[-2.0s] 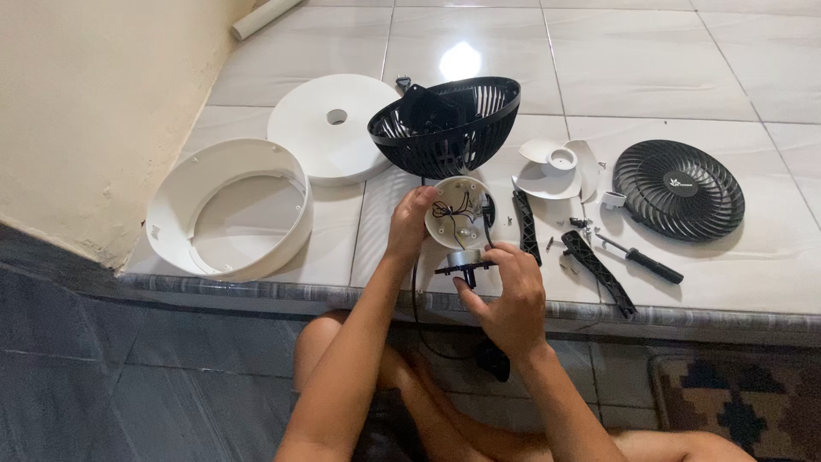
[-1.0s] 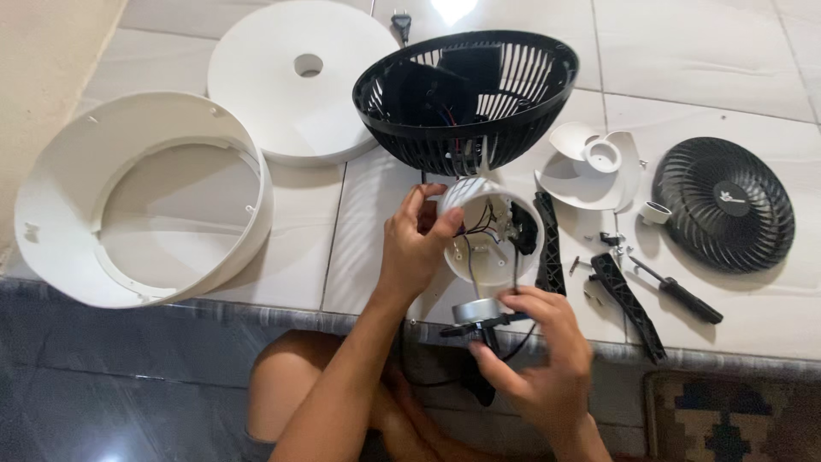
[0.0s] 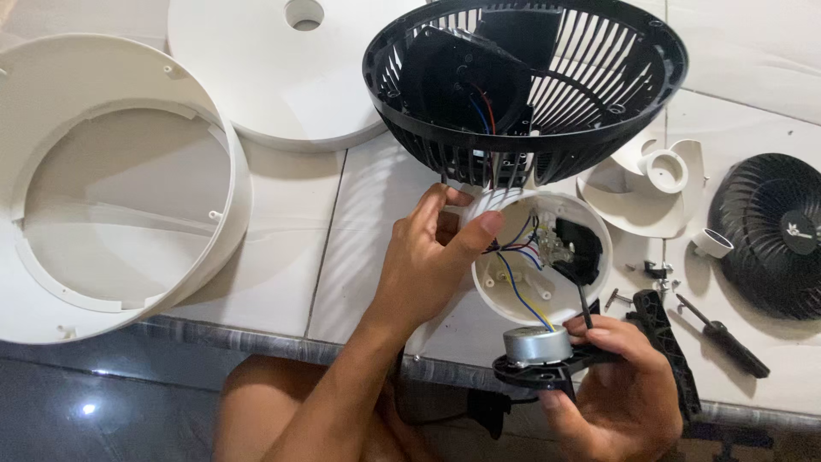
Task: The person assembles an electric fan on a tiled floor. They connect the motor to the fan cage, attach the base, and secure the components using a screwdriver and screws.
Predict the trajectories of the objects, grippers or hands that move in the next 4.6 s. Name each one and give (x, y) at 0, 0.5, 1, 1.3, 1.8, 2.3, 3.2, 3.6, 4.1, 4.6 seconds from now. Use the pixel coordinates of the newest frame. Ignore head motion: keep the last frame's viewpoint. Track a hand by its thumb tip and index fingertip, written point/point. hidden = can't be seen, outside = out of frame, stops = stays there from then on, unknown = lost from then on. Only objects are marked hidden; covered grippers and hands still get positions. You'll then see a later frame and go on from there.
white cylindrical motor housing: (538, 255) (530, 255) (537, 268) (539, 267) (525, 243) (525, 239) (530, 239) (531, 236) (545, 262) (535, 266)
small silver motor on black bracket: (540, 355) (540, 351) (543, 359) (544, 377) stops
black-handled screwdriver: (723, 338) (723, 338) (723, 338) (723, 338) (723, 338) (723, 338) (723, 338) (723, 338) (733, 328) (785, 323)
left hand: (495, 218)/(477, 219) (512, 245)/(480, 214) (529, 253)/(482, 215) (531, 255)/(485, 216) (547, 255)/(489, 209) (553, 258)/(485, 203) (557, 261)/(486, 206) (564, 265)/(484, 201) (532, 244)/(490, 206) (519, 243)/(475, 214)
right hand: (546, 384)/(598, 334) (537, 373)/(594, 329) (535, 392)/(588, 337) (572, 297)/(580, 279) (545, 237)/(561, 235) (553, 225)/(568, 241) (558, 231)/(570, 244) (538, 236)/(553, 244) (748, 332)/(749, 324) (794, 350)/(811, 340)

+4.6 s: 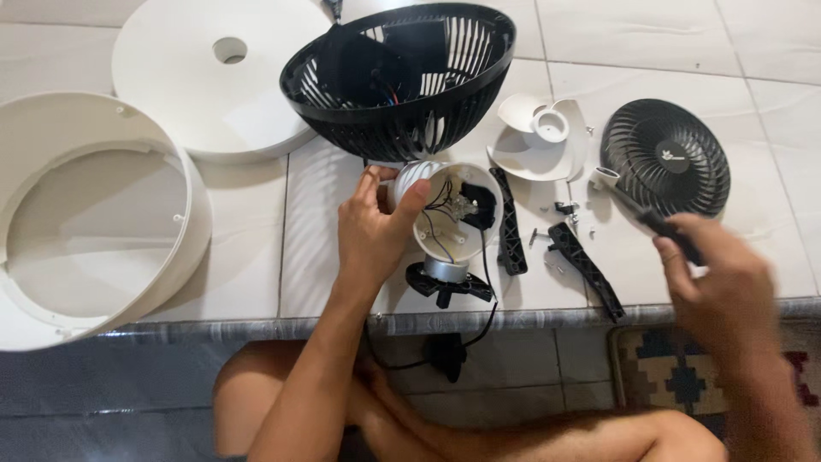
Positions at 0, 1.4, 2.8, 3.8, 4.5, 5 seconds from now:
white cylindrical motor housing: (450, 209) (434, 206) (436, 196) (416, 201) (409, 205) (406, 200)
black bowl-shaped fan cage: (399, 82) (399, 82) (388, 74) (391, 141) (405, 128) (406, 132)
black-handled screwdriver: (659, 226) (470, 180) (487, 244) (534, 255) (488, 247) (521, 275)
left hand: (427, 187)/(402, 182) (428, 184)/(404, 186) (476, 232)/(394, 151) (393, 202)/(354, 163) (379, 204)/(347, 158) (381, 197)/(341, 147)
right hand: (655, 237)/(666, 228) (474, 189)/(477, 180) (485, 230)/(478, 231) (549, 262)/(536, 252) (482, 255)/(491, 241) (529, 281)/(534, 269)

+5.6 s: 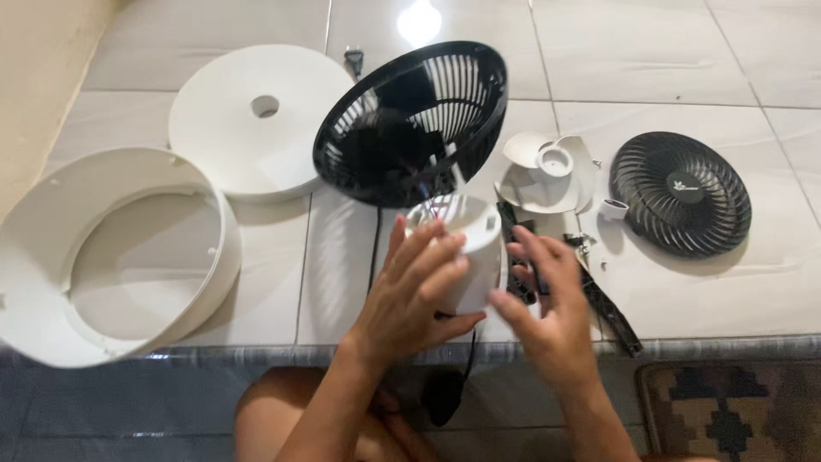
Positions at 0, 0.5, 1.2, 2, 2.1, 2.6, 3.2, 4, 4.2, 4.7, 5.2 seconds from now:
white cylindrical motor housing: (462, 254) (468, 262) (446, 280) (479, 301) (478, 303) (468, 297) (470, 296) (481, 302) stops
black bowl-shaped fan cage: (413, 126) (416, 124) (416, 145) stops
black-handled screwdriver: (526, 257) (564, 274) (617, 298) (546, 298) (584, 312) (570, 327) (567, 329) (582, 333) (583, 335) (585, 338) (578, 331)
left hand: (490, 317)/(466, 265) (477, 329)/(414, 239) (477, 328)/(408, 229) (485, 330)/(455, 248) (488, 327)/(458, 249) (488, 328)/(431, 244) (495, 336)/(432, 247) (496, 339)/(453, 247) (500, 333)/(450, 242) (497, 341)/(456, 249) (499, 338)/(450, 245)
right hand: (494, 293)/(514, 230) (465, 309)/(490, 242) (608, 300)/(604, 265) (568, 330)/(550, 297) (593, 342)/(571, 311) (550, 341)/(549, 310) (540, 334)/(538, 306) (565, 342)/(564, 314) (566, 345)/(564, 318) (572, 345)/(569, 320) (562, 340)/(555, 312)

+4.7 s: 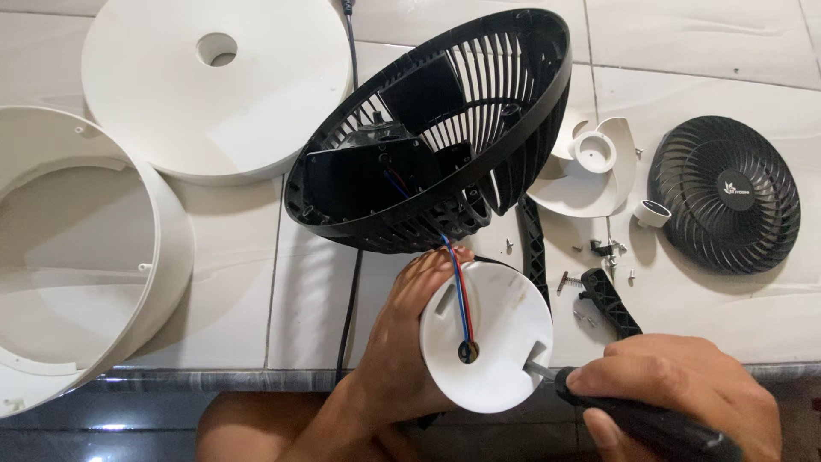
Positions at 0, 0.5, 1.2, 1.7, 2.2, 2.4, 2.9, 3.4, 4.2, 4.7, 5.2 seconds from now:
white cylindrical motor housing: (486, 335) (485, 335) (437, 298) (320, 254) (283, 225) (282, 228) (274, 221) (271, 232) (322, 243) (335, 267) (325, 231)
black bowl-shaped fan cage: (432, 133) (432, 133) (427, 133) (398, 130) (402, 125) (393, 121) (390, 107) (374, 108) (414, 132) (413, 141) (413, 142)
small silver motor on black bracket: hidden hidden hidden hidden (354, 303) (354, 303) (354, 303) (354, 303) (354, 303) (393, 325) (400, 333)
black-handled screwdriver: (613, 409) (610, 406) (700, 349) (564, 293) (439, 227) (400, 222) (423, 227) (670, 264) (497, 307) (473, 273) (492, 307)
left hand: (493, 377)/(458, 263) (498, 381)/(453, 261) (488, 359)/(426, 237) (281, 299)/(305, 202) (219, 249)/(278, 189) (216, 247)/(281, 188) (206, 240)/(269, 183) (213, 258)/(259, 190) (261, 261)/(321, 205) (287, 299)/(328, 201) (225, 219)/(313, 195)
right hand: (593, 411)/(595, 383) (583, 408)/(584, 377) (737, 355)/(712, 349) (546, 298)/(533, 291) (435, 236)/(441, 235) (393, 231)/(399, 220) (405, 237)/(408, 225) (616, 257)/(622, 256) (462, 306)/(464, 295) (430, 273)/(432, 265) (430, 316)/(430, 307)

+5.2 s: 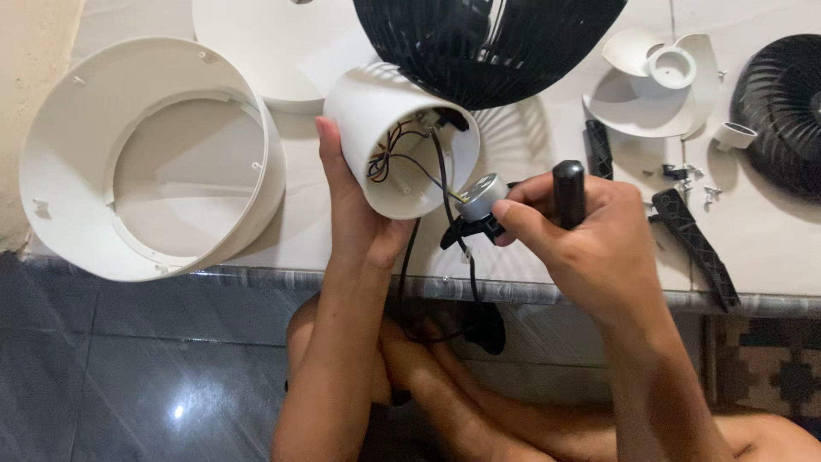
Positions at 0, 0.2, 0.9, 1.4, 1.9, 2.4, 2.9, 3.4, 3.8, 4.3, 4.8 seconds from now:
white cylindrical motor housing: (403, 141) (408, 143) (427, 148) (440, 151) (440, 150) (424, 157) (409, 142) (429, 156) (422, 152) (420, 151) (415, 153)
black bowl-shaped fan cage: (488, 45) (490, 45) (483, 99) (484, 100) (470, 94) (433, 92) (432, 7) (449, 17) (443, 19) (448, 26) (474, 14)
small silver motor on black bracket: (480, 208) (480, 205) (435, 221) (453, 222) (464, 223) (443, 224) (461, 196) (482, 210) stops
black-handled screwdriver: (568, 199) (572, 210) (594, 200) (610, 219) (625, 228) (619, 220) (601, 212) (568, 209) (575, 236) (439, 291) (696, 283)
left hand: (319, 126)/(392, 107) (324, 122)/(404, 106) (333, 135)/(421, 126) (337, 135)/(415, 121) (343, 150)/(426, 134) (331, 164)/(408, 129) (339, 139)/(397, 116) (422, 183)/(369, 104) (423, 182)/(366, 103) (424, 178)/(364, 104) (412, 181)/(358, 105)
right hand: (505, 210)/(503, 205) (501, 218)/(504, 210) (506, 199)/(515, 197) (539, 199)/(551, 193) (559, 210)/(567, 204) (545, 214)/(551, 216) (545, 215)/(542, 204) (533, 206)/(531, 193) (543, 231)/(548, 222) (438, 293)/(438, 266) (701, 248)/(685, 237)

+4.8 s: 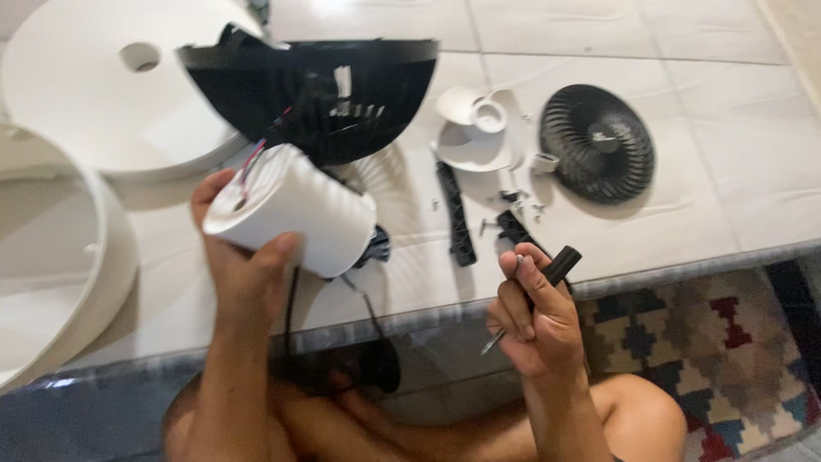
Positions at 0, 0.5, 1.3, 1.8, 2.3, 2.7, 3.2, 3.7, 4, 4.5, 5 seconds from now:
white cylindrical motor housing: (293, 212) (287, 211) (277, 228) (270, 204) (264, 220) (266, 202) (259, 186) (251, 187) (254, 187) (285, 159) (285, 159)
black bowl-shaped fan cage: (313, 98) (306, 88) (321, 96) (362, 101) (373, 115) stops
black-handled screwdriver: (539, 290) (492, 193) (538, 220) (575, 228) hidden hidden hidden (482, 258) (475, 259) (485, 240) (491, 227)
black plastic support arm: (455, 214) (455, 214) (506, 191) (539, 211) (551, 239) stops
round black mount on power cord: (373, 366) (373, 366) (373, 366) (373, 366) (376, 383) (402, 393) (443, 259) (448, 265) (447, 264) (458, 245) (463, 240)
left hand: (291, 238)/(228, 171) (288, 241)/(218, 175) (281, 240)/(201, 167) (247, 206)/(184, 171) (243, 242)/(208, 214) (210, 250)/(206, 215) (223, 254)/(203, 219) (223, 255)/(206, 219) (230, 253)/(213, 220) (302, 265)/(279, 233) (419, 250)/(406, 221)
right hand: (537, 262)/(523, 255) (486, 197)/(493, 195) (525, 227)/(531, 220) (563, 231)/(574, 214) (373, 406)/(379, 340) (396, 412)/(389, 360) (446, 284)/(443, 227) (456, 270)/(460, 238) (451, 266)/(457, 241) (468, 249)/(476, 239) (471, 244)/(477, 231)

